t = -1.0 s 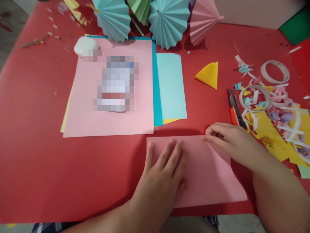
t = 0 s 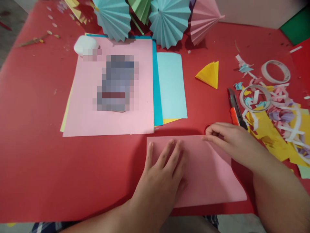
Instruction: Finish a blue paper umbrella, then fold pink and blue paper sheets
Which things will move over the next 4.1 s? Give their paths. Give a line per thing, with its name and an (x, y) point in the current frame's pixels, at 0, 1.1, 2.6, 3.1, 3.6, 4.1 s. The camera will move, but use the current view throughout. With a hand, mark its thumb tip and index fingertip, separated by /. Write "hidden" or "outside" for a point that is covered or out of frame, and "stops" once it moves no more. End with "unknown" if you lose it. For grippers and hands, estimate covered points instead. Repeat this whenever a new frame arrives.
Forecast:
right hand: (202, 135)/(212, 141) (204, 134)/(212, 141) (202, 135)/(213, 141) (203, 136)/(212, 141) (202, 138)/(210, 142) (199, 142)/(208, 145)

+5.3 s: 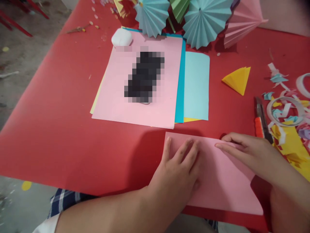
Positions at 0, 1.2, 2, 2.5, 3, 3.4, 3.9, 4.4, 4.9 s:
right hand: (218, 144)/(227, 151) (222, 142)/(231, 149) (219, 143)/(231, 149) (221, 144)/(236, 150) (230, 144)/(242, 152) (230, 144)/(241, 152) (229, 144)/(244, 152) (233, 146)/(230, 149) (230, 158)/(228, 148)

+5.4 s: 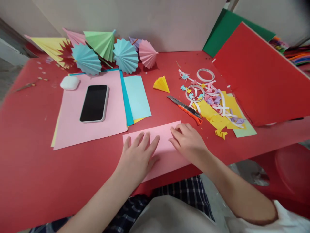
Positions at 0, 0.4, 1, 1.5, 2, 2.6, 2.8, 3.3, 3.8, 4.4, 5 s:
left hand: (155, 152)/(158, 138) (160, 141)/(160, 139) (159, 142)/(165, 135) (160, 142)/(165, 134) (158, 143)/(165, 135) (159, 144)/(165, 135) (159, 144)/(166, 135) (159, 145)/(165, 135) (159, 145)/(165, 135) (162, 147)/(167, 135) (162, 148)/(167, 135)
right hand: (171, 138)/(171, 129) (173, 139)/(171, 128) (179, 142)/(174, 131) (181, 136)/(177, 123) (176, 128)/(170, 120) (179, 124)/(173, 117) (178, 125)/(173, 117) (177, 124)/(172, 117) (179, 127)/(180, 120) (181, 128)/(180, 128) (180, 128)/(178, 127)

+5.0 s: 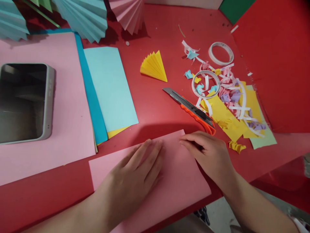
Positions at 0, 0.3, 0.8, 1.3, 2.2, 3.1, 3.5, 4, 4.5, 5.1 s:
folded pink paper sheet: (150, 183) (150, 183) (154, 184) (154, 180) (153, 177) (151, 179) (150, 180) (151, 178) (151, 181) (151, 181)
left hand: (156, 173)/(164, 154) (156, 172)/(164, 152) (158, 173)/(165, 152) (156, 172)/(166, 153) (164, 183)/(163, 156) (170, 209)/(165, 155) (169, 205)/(166, 155) unknown
right hand: (183, 141)/(181, 140) (184, 142)/(181, 140) (183, 148)/(171, 146) (179, 164)/(166, 157) (164, 169)/(163, 150) (161, 190)/(163, 147) (159, 204)/(164, 145) (159, 214)/(164, 146) (158, 215)/(164, 147) (158, 218)/(164, 148)

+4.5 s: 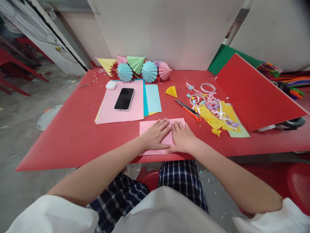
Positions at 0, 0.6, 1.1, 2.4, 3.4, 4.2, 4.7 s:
left hand: (171, 149)/(171, 127) (168, 150)/(172, 129) (164, 154)/(171, 129) (143, 155)/(152, 137) (172, 171)/(168, 148) (170, 137)/(171, 129) (175, 146)/(173, 128)

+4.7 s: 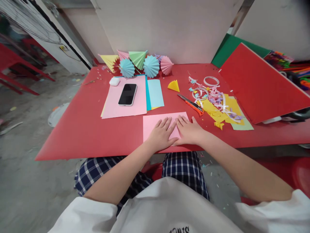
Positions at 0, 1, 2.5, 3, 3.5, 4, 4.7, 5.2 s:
folded pink paper sheet: (167, 129) (167, 130) (167, 130) (166, 131) (173, 140) (162, 148) (167, 151) (169, 151)
right hand: (172, 144)/(175, 119) (193, 133)/(189, 119) (168, 126)/(168, 119) (168, 129)/(167, 123) (175, 153)/(165, 144) (175, 160)/(175, 142) (198, 141)/(200, 143) (200, 142)/(202, 141)

